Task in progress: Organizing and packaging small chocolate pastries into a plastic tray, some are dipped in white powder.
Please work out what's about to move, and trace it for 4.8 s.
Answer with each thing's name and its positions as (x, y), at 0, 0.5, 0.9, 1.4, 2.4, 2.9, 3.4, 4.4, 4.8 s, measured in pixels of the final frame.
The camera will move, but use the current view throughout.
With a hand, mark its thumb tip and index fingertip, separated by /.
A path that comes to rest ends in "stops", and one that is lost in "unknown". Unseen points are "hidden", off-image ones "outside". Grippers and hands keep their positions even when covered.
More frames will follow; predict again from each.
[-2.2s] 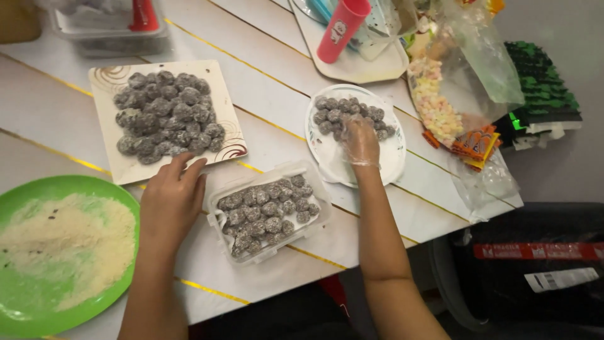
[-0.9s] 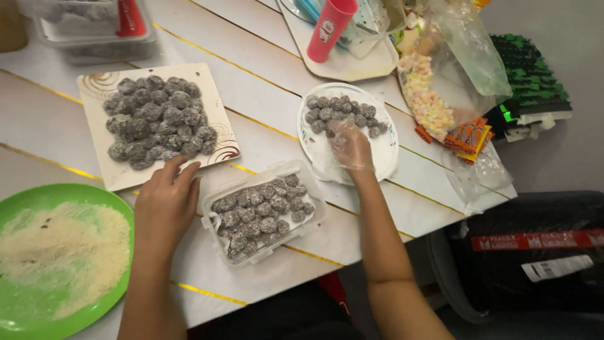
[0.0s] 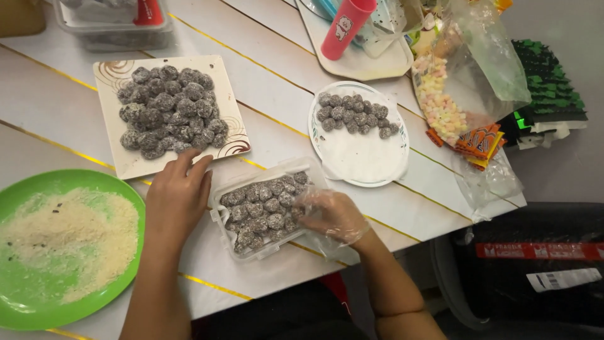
powdered chocolate ball: hidden hidden hidden hidden hidden (363, 121) (312, 172) (287, 175) (287, 175)
right hand: (300, 221)/(295, 206) (289, 224)/(290, 206) (324, 145)/(325, 138) (328, 135)/(333, 130) (311, 204)/(314, 192) (364, 117)/(361, 113) (306, 177)/(311, 168) (332, 125)/(335, 116) (334, 124)/(341, 110)

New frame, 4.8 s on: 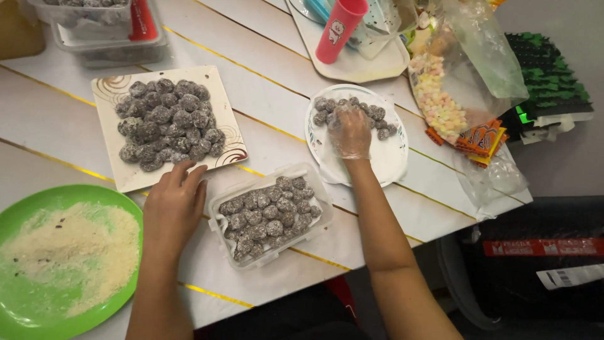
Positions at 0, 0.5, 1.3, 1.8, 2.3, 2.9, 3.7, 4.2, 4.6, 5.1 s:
powdered chocolate ball: (338, 123) (302, 198) hidden hidden hidden hidden hidden hidden hidden hidden
powdered chocolate ball: hidden hidden hidden (347, 122) (302, 202) (305, 207) (314, 211) hidden hidden hidden
powdered chocolate ball: hidden hidden hidden (333, 127) (333, 127) (333, 127) (336, 127) (302, 187) (300, 185) (297, 183)
right hand: (331, 128)/(337, 114) (301, 206)/(299, 194) (342, 132)/(345, 121) (345, 127)/(350, 118) (302, 217)/(301, 206) (300, 218)/(294, 211) (335, 134)/(335, 126) (303, 193)/(302, 181) (309, 168)/(309, 167) (322, 122)/(317, 115)

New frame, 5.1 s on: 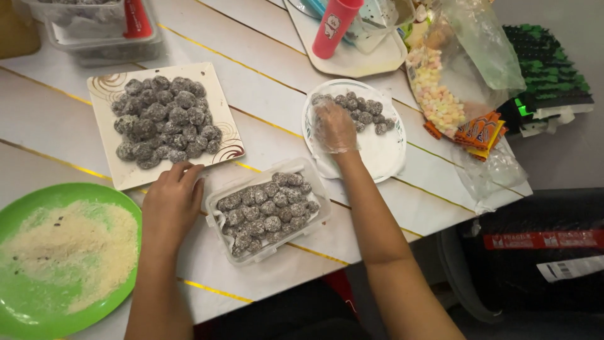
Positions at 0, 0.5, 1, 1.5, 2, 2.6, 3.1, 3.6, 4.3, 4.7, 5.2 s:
powdered chocolate ball: (321, 110) (317, 159) (306, 188) (307, 191) (307, 191) hidden hidden hidden hidden hidden hidden
powdered chocolate ball: hidden hidden hidden hidden (335, 108) (311, 201) (312, 205) (312, 205) hidden hidden hidden
powdered chocolate ball: hidden hidden hidden hidden hidden (346, 125) (346, 125) (349, 120) (240, 200) (244, 192) (243, 196)
left hand: (199, 183)/(201, 171) (201, 183)/(201, 170) (202, 185)/(203, 172) (202, 184)/(204, 171) (199, 183)/(199, 170) (202, 186)/(203, 172) (202, 186)/(202, 173) (201, 184)/(201, 171) (220, 203)/(220, 179) stops
right hand: (320, 119)/(315, 112) (316, 171)/(324, 163) (310, 191)/(307, 192) (324, 120)/(326, 124) (331, 107)/(333, 108) (316, 210)/(312, 200) (339, 162)/(340, 156) (346, 123)/(343, 119) (235, 206)/(242, 204) (243, 209)/(236, 205) (359, 133)/(366, 127)

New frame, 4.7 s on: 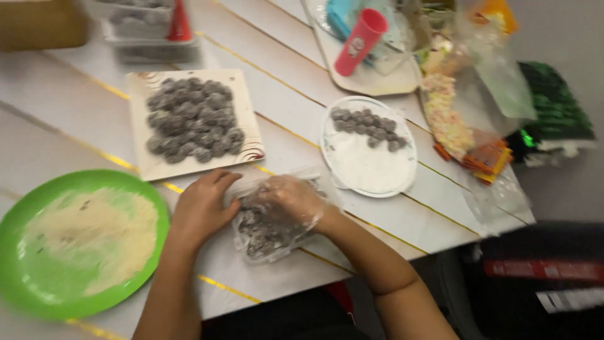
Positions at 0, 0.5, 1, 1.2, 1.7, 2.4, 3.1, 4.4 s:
powdered chocolate ball: hidden hidden (378, 141) (376, 143) (291, 197) hidden hidden hidden
powdered chocolate ball: hidden hidden hidden hidden (379, 140) (379, 140) (367, 145) hidden
right hand: (262, 210)/(256, 205) (373, 147)/(381, 142) (371, 147)/(374, 141) (370, 152)/(375, 148) (281, 206)/(284, 196) (321, 172)/(316, 168) (358, 150)/(364, 138) (389, 152)/(397, 146)

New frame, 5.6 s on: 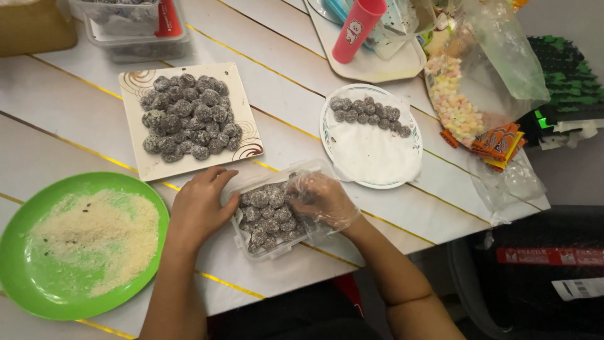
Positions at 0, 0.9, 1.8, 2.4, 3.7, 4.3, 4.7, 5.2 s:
powdered chocolate ball: hidden (362, 113) (300, 202) hidden hidden hidden hidden hidden
powdered chocolate ball: hidden hidden hidden (358, 117) (304, 184) hidden hidden hidden
powdered chocolate ball: hidden hidden hidden hidden (342, 115) (342, 115) (342, 118) (335, 163)
right hand: (286, 203)/(287, 192) (360, 112)/(357, 104) (292, 216)/(290, 206) (351, 126)/(353, 117) (301, 195)/(298, 184) (319, 164)/(313, 150) (339, 130)/(345, 112) (332, 171)/(335, 155)

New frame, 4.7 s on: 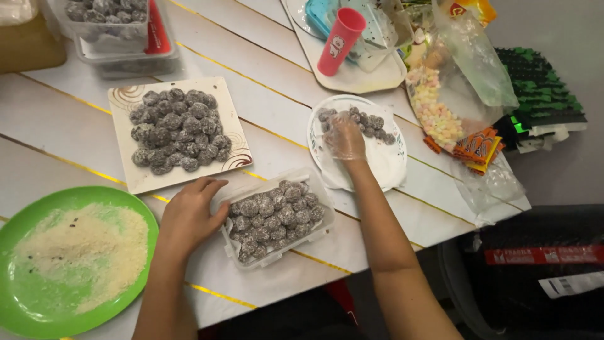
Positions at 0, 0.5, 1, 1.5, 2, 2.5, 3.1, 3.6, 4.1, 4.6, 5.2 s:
powdered chocolate ball: (327, 126) (320, 168) (301, 203) hidden hidden hidden hidden hidden hidden hidden hidden
powdered chocolate ball: hidden (321, 112) (321, 112) (321, 112) (325, 116) (304, 179) stops
powdered chocolate ball: hidden (329, 112) (329, 112) (329, 112) (329, 112) (329, 112) (333, 111) (341, 121) (297, 223) stops
right hand: (325, 138)/(330, 120) (318, 176)/(321, 161) (298, 216)/(293, 205) (325, 118)/(324, 103) (321, 125)/(328, 112) (304, 190)/(299, 181) (330, 119)/(328, 120) (328, 122)/(336, 115) (295, 231)/(289, 222) (320, 215)/(316, 211) (359, 121)/(363, 115)

